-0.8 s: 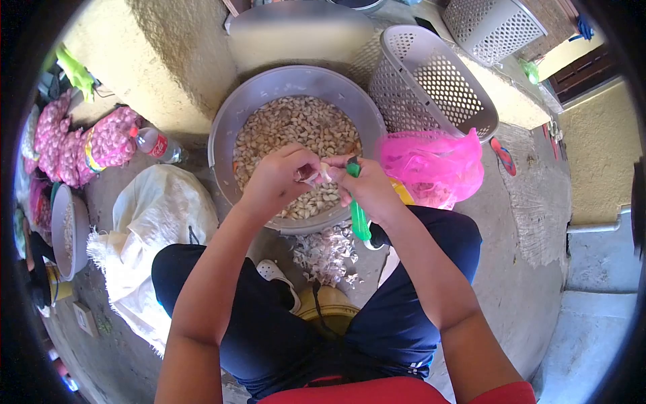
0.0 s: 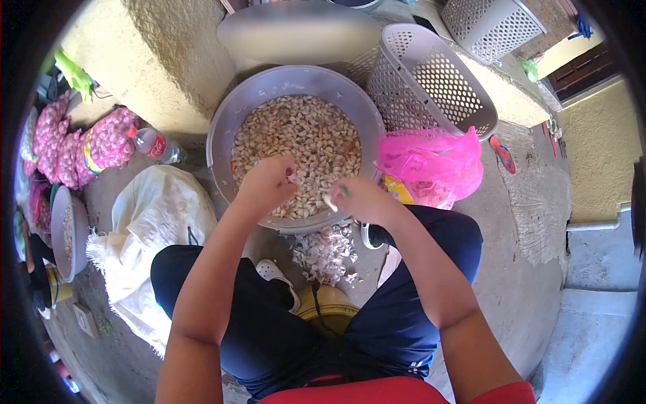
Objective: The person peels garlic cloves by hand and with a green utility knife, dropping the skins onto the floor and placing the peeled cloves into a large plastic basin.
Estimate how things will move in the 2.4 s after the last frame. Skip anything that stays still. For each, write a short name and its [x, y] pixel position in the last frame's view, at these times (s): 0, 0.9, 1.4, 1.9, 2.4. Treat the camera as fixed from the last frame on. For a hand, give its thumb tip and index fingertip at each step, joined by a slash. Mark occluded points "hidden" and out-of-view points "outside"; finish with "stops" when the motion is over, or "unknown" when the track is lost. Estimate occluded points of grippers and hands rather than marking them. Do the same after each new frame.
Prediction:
green utility knife: [349, 199] [356, 220] [381, 259] [392, 277] [392, 277]
garlic piece with purplish skin: [291, 173] [315, 177] [283, 162] hidden hidden
left hand: [292, 188]/[290, 175] [321, 194]/[319, 174] [281, 173]/[280, 165] [278, 184]/[276, 182] [286, 178]/[283, 180]
right hand: [331, 201]/[331, 194] [316, 185]/[321, 191] [324, 260]/[325, 258] [330, 252]/[331, 252] [328, 257]/[328, 257]

